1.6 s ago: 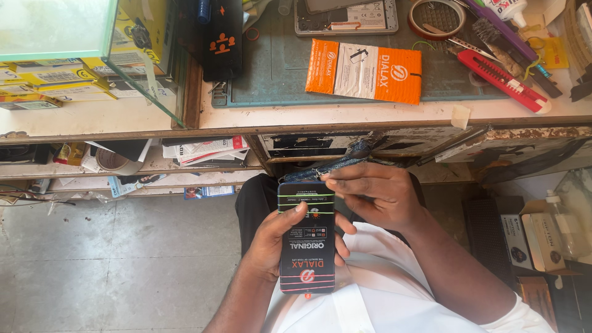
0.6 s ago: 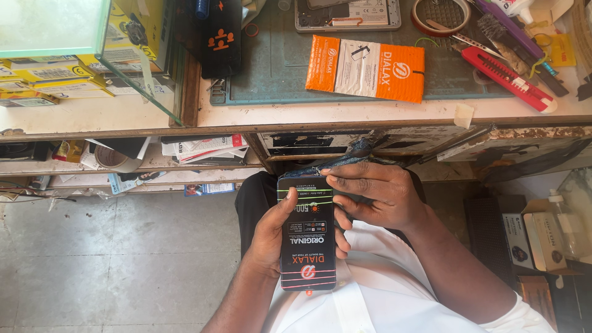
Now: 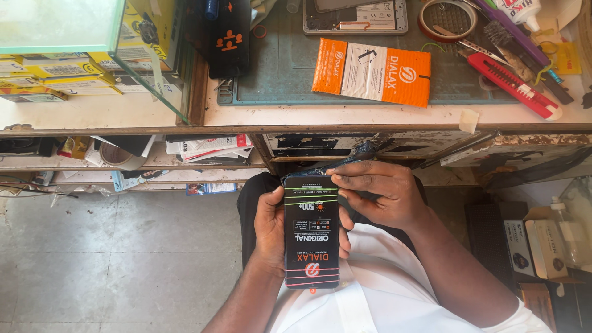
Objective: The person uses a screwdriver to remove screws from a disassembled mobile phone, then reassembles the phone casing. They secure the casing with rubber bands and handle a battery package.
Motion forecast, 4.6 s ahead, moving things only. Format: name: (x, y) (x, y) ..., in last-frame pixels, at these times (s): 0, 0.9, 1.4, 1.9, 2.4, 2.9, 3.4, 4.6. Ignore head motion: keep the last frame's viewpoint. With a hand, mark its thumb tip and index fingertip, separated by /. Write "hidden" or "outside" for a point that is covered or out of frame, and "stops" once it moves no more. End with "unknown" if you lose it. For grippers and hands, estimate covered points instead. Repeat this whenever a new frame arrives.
blue phone with black DIALAX screen film: (311, 231) (317, 222) (315, 224) (314, 232) (317, 235) (320, 239) (319, 235) (318, 234)
left hand: (279, 185)/(340, 195) (288, 190)/(334, 190) (287, 190)/(335, 196) (287, 202)/(335, 202) (291, 201)/(343, 215) (294, 200)/(347, 207) (289, 194)/(342, 196) (313, 200)/(336, 183)
right hand: (342, 191)/(336, 179) (331, 227)/(325, 165) (330, 220)/(323, 168) (331, 228)/(324, 180) (352, 209)/(329, 184) (356, 202)/(337, 187) (358, 196)/(337, 180) (333, 197)/(320, 181)

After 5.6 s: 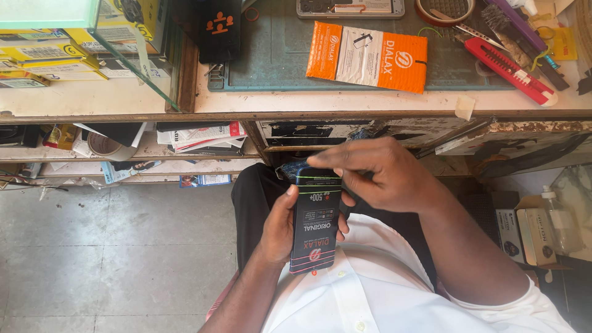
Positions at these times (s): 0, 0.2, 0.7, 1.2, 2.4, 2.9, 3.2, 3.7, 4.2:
blue phone with black DIALAX screen film: (315, 220) (314, 219) (320, 207) (317, 200) (317, 207) (339, 185) (318, 171) (316, 188) (349, 219)
yellow-green rubber band: (539, 57) (539, 57) (539, 57) (524, 61) (365, 160) (376, 179) (327, 202) (359, 195) (354, 177)
left hand: (291, 183)/(341, 192) (284, 183)/(325, 165) (313, 224)/(343, 207) (331, 225)/(339, 199) (320, 240)/(350, 204) (341, 206)/(328, 182) (328, 199)/(320, 174) (333, 220)/(341, 182) (325, 234)/(343, 188)
right hand: (341, 174)/(313, 159) (330, 180)/(309, 162) (345, 183)/(332, 163) (524, 59)/(544, 55) (367, 150)/(372, 141) (396, 198)/(382, 166) (348, 231)/(337, 222) (432, 169)/(425, 194) (376, 186)/(358, 176)

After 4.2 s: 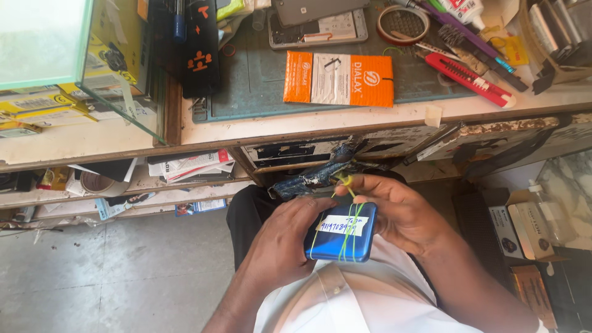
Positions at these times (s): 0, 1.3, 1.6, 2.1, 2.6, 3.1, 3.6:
blue phone with black DIALAX screen film: (341, 231) (329, 201) (329, 209) (309, 221) stops
yellow-green rubber band: (340, 190) (310, 209) (314, 218) (307, 222) (307, 221) (309, 214) (316, 218)
left hand: (319, 248)/(331, 201) (321, 231)/(306, 195) (323, 234)/(308, 202) (316, 233)/(321, 208) (313, 230)/(327, 222) (276, 201)/(331, 209) (285, 201)/(332, 218)
right hand: (364, 196)/(347, 188) (323, 238)/(325, 228) (320, 237)/(341, 236) (334, 226)/(366, 227) (335, 222)/(368, 225) (340, 213)/(356, 212) (347, 232)/(331, 195)

